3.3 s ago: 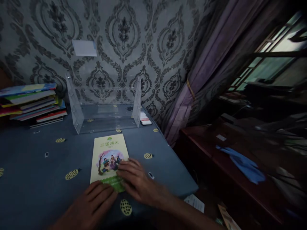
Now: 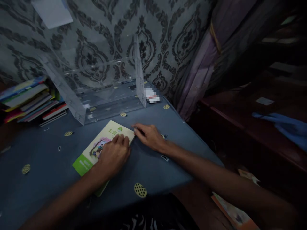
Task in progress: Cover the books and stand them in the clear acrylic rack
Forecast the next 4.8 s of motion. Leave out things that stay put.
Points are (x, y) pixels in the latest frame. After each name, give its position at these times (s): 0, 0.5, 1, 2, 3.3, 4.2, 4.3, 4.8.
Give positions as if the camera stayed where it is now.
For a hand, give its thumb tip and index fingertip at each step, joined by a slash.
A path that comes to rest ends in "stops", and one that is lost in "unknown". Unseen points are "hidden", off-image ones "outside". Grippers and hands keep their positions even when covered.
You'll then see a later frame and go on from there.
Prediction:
green and cream paperback book: (106, 153) (103, 153) (107, 153) (114, 144) stops
left hand: (127, 146)/(126, 143) (125, 135)/(124, 132) (123, 131)/(127, 126) (124, 122)/(126, 117) (124, 131)/(125, 123) (131, 164)/(134, 157) (132, 164)/(134, 158) (112, 158)/(114, 145)
right hand: (135, 130)/(130, 128) (124, 126)/(118, 127) (114, 167)/(112, 159) (130, 170)/(125, 160) (126, 125)/(123, 124) (139, 154)/(130, 156) (139, 158)/(130, 160) (133, 167)/(128, 161)

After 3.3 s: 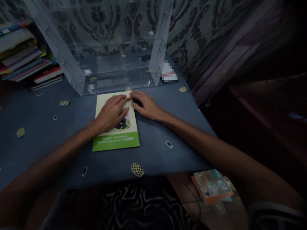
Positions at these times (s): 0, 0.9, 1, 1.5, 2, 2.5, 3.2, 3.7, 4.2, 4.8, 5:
green and cream paperback book: (115, 119) (116, 120) (115, 119) (114, 120) (124, 114) (122, 115) (122, 116) (123, 118) (126, 117) (127, 118) (121, 108)
left hand: (129, 109)/(130, 100) (133, 145)/(137, 139) (134, 146)/(137, 140) (112, 136)/(116, 123) (122, 135)/(127, 121) (104, 100)/(108, 95) (104, 101)/(108, 97) (104, 102)/(108, 97) (107, 100)/(103, 90) (114, 108)/(116, 104) (106, 97)/(110, 94)
right hand: (132, 103)/(128, 101) (144, 137)/(133, 137) (143, 141)/(132, 141) (134, 148)/(129, 141) (146, 139)/(138, 134) (129, 127)/(124, 121) (100, 154)/(94, 142) (128, 115)/(129, 102) (129, 114)/(131, 102) (130, 117)/(133, 99) (135, 102)/(138, 91)

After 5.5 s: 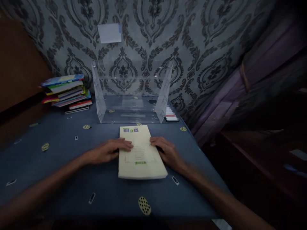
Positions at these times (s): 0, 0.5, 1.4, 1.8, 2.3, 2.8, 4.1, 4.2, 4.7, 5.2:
green and cream paperback book: (139, 150) (137, 152) (138, 153) (138, 154) (138, 156) (137, 157) (137, 151) stops
left hand: (123, 151)/(133, 149) (116, 152)/(126, 141) (127, 139)/(131, 132) (137, 138)/(141, 131) (141, 138)/(144, 131) (143, 137)/(147, 130) (143, 135)/(149, 129) (143, 134)/(149, 128) (145, 137)/(151, 130) (145, 136)/(150, 129)
right hand: (153, 145)/(150, 144) (153, 151)/(146, 152) (146, 141)/(142, 137) (147, 142)/(142, 139) (148, 146)/(142, 142) (148, 145)/(143, 142) (153, 181)/(146, 155) (153, 176)/(147, 153) (152, 180)/(148, 157) (152, 176)/(149, 156)

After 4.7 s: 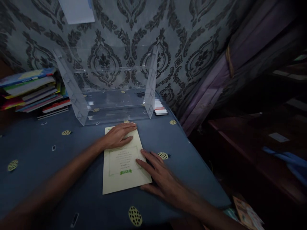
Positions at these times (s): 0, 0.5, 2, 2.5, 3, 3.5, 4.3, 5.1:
green and cream paperback book: (125, 157) (125, 155) (124, 155) (124, 156) (123, 155) (122, 156) (118, 156) (121, 153)
left hand: (132, 137)/(139, 129) (133, 136)/(138, 127) (142, 179)/(155, 165) (147, 198)/(156, 181) (146, 199)/(155, 180) (144, 204)/(149, 184) (106, 217)/(111, 194) (104, 210)/(110, 193)
right hand: (141, 185)/(136, 161) (142, 180)/(137, 159) (143, 183)/(144, 152) (144, 180)/(141, 156) (148, 182)/(141, 166) (153, 193)/(143, 179) (143, 195)/(128, 187) (104, 155)/(95, 149)

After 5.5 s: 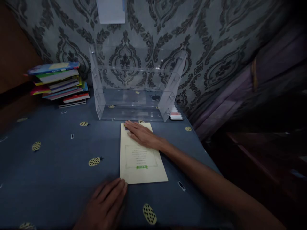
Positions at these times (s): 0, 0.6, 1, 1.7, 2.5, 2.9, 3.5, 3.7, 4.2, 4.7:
green and cream paperback book: (140, 150) (139, 152) (141, 169) (150, 206) (148, 140) (142, 147) (137, 154) (137, 154) stops
left hand: (118, 202)/(129, 188) (125, 197)/(134, 178) (128, 226)/(141, 192) outside (129, 114)/(140, 116) (127, 124)/(133, 128) (127, 136)/(126, 131) (130, 136)/(130, 128) (150, 144)/(150, 138) (152, 137)/(154, 129)
right hand: (128, 134)/(123, 125) (141, 141)/(138, 126) (142, 155)/(140, 134) (161, 187)/(150, 164) (166, 157)/(157, 161) (161, 159)/(152, 159) (159, 158)/(153, 151) (158, 159)/(153, 153) (161, 159)/(154, 156) (156, 157)/(150, 150)

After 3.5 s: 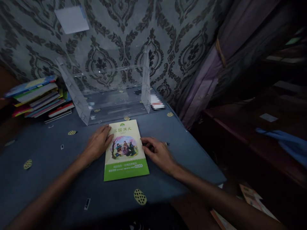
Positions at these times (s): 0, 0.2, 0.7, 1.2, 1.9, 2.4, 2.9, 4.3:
left hand: (113, 135)/(113, 130) (117, 134)/(116, 127) (135, 136)/(135, 131) (137, 130)/(138, 123) (136, 133)/(141, 128) (138, 145)/(144, 138) (139, 170)/(151, 161) (115, 142)/(116, 136)
right hand: (143, 146)/(138, 141) (144, 148)/(138, 144) (144, 147)/(138, 146) (140, 146)/(135, 141) (140, 151)/(135, 142) (143, 162)/(136, 153) (150, 186)/(138, 175) (137, 164)/(134, 147)

